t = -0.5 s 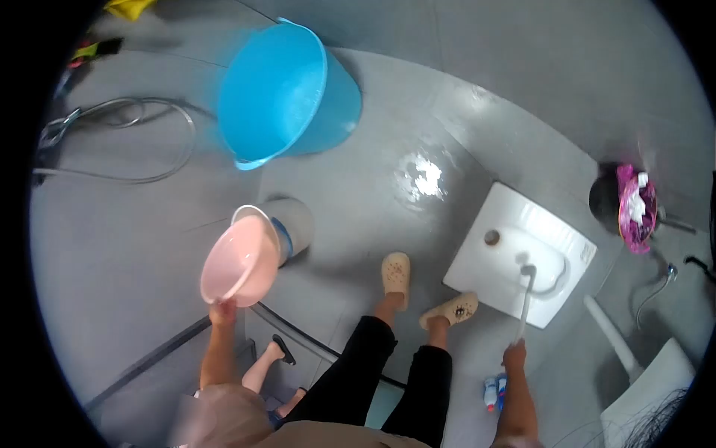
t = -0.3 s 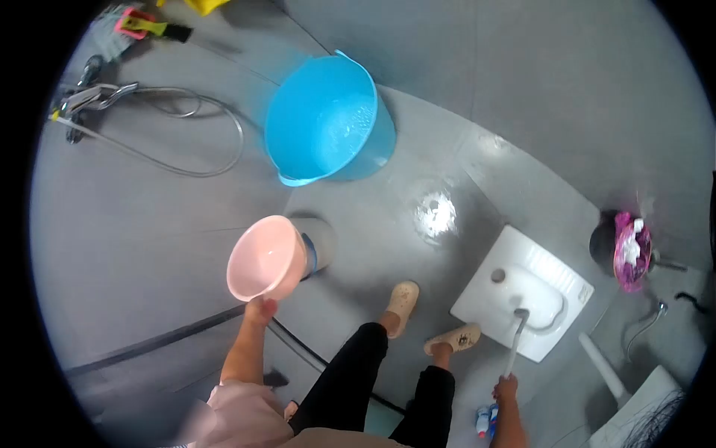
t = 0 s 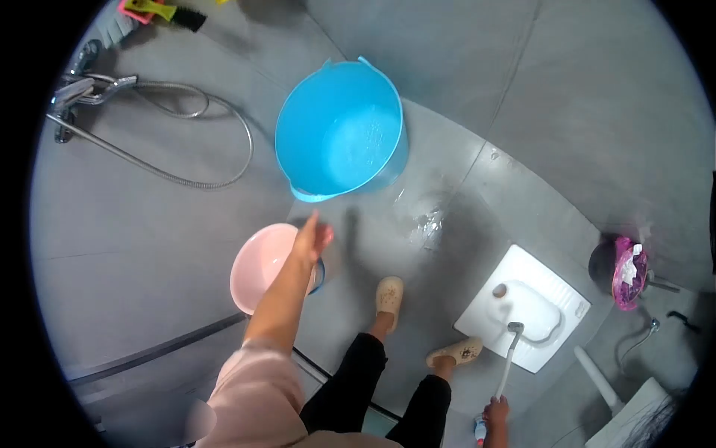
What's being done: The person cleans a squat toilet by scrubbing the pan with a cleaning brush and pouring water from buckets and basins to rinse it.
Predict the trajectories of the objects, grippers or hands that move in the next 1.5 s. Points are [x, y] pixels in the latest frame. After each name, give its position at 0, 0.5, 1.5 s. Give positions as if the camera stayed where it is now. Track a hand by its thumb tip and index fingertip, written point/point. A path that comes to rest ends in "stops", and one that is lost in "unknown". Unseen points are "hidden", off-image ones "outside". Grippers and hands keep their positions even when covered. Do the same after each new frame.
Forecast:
large blue bucket: [341, 130] [346, 138] [376, 247]
long white toilet brush: [508, 361] [493, 355] [526, 360]
left hand: [315, 214]/[320, 223] [326, 202]/[333, 209] [366, 333]/[364, 339]
right hand: [493, 398]/[494, 396] [473, 392]/[475, 391] [511, 383]/[507, 384]

